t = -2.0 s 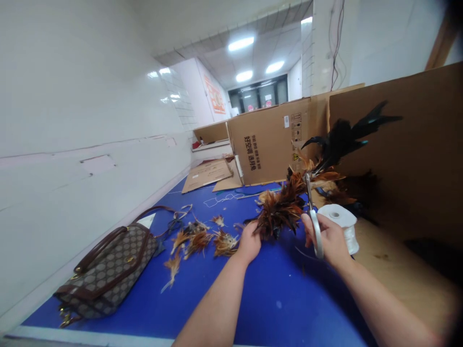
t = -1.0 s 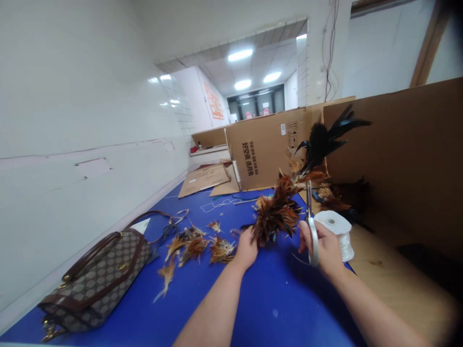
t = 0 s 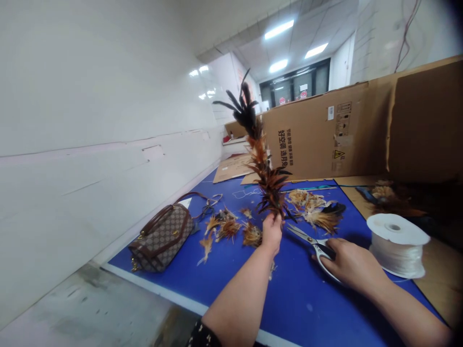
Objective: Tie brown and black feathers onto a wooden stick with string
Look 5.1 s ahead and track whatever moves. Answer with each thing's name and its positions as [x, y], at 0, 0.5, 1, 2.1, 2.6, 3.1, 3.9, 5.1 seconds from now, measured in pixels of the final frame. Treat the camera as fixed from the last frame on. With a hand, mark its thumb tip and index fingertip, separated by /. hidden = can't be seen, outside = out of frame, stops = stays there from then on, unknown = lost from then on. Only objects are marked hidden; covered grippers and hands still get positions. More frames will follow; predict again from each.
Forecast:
feather duster on wooden stick: [263, 164] [256, 166] [268, 169] [267, 183] [271, 184] [259, 193] [259, 199] [259, 197]
left hand: [281, 213]/[283, 212] [287, 215]/[292, 218] [306, 225]/[313, 230] unknown
right hand: [320, 253]/[330, 256] [323, 262]/[327, 260] [317, 244]/[314, 239] [308, 250]/[311, 260] [309, 249]/[313, 260] [310, 249]/[316, 258] [315, 251]/[321, 255] [312, 250]/[320, 257]

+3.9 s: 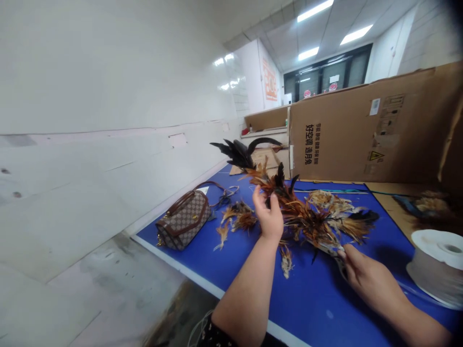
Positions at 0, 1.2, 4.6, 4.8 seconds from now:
left hand: [273, 194]/[261, 187] [268, 194]/[264, 187] [288, 197]/[285, 196] [288, 198]/[284, 204]
right hand: [340, 258]/[346, 264] [337, 257]/[345, 266] [343, 256]/[339, 273] [339, 256]/[334, 271]

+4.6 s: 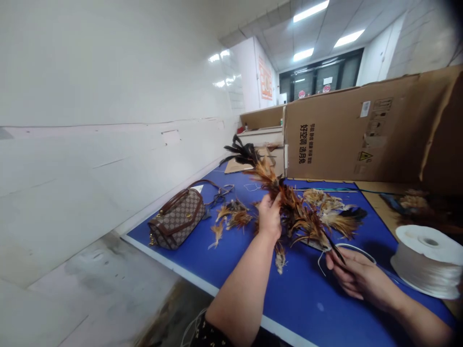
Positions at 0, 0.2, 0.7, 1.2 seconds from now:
feather duster on wooden stick: [282, 195] [282, 194] [295, 187] [308, 179]
left hand: [282, 195]/[280, 195] [283, 196]/[279, 202] [279, 194]/[277, 196] [345, 241]/[345, 240]
right hand: [334, 251]/[330, 267] [330, 252]/[325, 266] [336, 242]/[329, 250] [340, 242]/[339, 255]

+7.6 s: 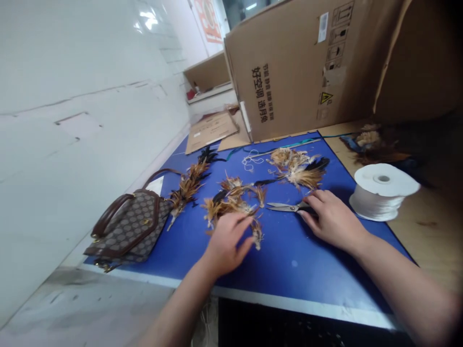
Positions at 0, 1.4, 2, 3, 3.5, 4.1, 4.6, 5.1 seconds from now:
white-handled scissors: [297, 208] [362, 226] [396, 229] [412, 231] [420, 230] [432, 228] stops
small brown feather bundle: [256, 232] [196, 242] stops
left hand: [249, 237]/[252, 218] [192, 206]/[192, 197] [252, 215]/[259, 206] [266, 207]/[272, 202] [258, 205]/[263, 202] [264, 207]/[269, 196] [267, 211]/[275, 202] [256, 194]/[255, 188]
right hand: [302, 212]/[303, 206] [375, 235]/[369, 206] [403, 239]/[389, 219] [417, 230]/[410, 211] [378, 198]/[392, 168] [293, 192]/[288, 189] [269, 170]/[272, 170] [253, 187]/[257, 190]

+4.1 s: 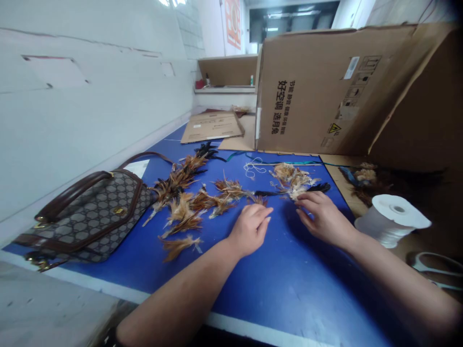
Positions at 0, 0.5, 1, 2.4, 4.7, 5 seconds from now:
left hand: [267, 221]/[275, 211] [272, 226]/[282, 218] [262, 206]/[261, 198] [268, 217]/[272, 220] [265, 219]/[268, 214] [268, 223]/[273, 217]
right hand: [299, 211]/[293, 207] [272, 182]/[274, 183] [261, 197]/[262, 201] [270, 177]/[269, 177] [404, 291]/[400, 286] [358, 253]/[350, 248]

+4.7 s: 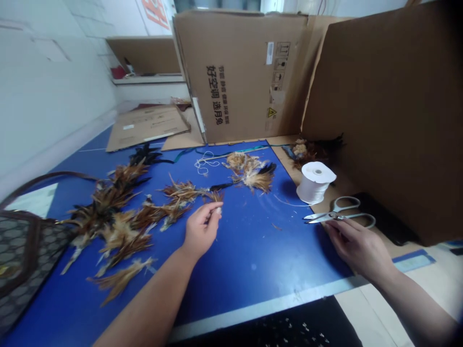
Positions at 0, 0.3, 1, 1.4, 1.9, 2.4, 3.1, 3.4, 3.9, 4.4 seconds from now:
black feather bunch: [266, 169] [266, 169] [263, 169] [259, 174] [264, 175] [262, 180] [268, 176] [275, 168] [273, 181] [292, 172]
tan and brown feather pile: [257, 179] [257, 179] [252, 185] [253, 189] [253, 189] [251, 184] [252, 187] [252, 188] [254, 193] [254, 191]
left hand: [218, 211]/[221, 205] [222, 213]/[226, 207] [218, 213]/[224, 205] [223, 215]/[230, 207] [230, 215]/[235, 205] [276, 215]/[271, 187] unknown
right hand: [327, 229]/[325, 226] [295, 214]/[291, 212] [254, 189]/[252, 190] [265, 178]/[260, 176] [268, 170]/[264, 171] [266, 174]/[265, 176] [276, 172]/[275, 174] [286, 169]/[286, 174] [282, 181]/[284, 187] [301, 177]/[300, 180]

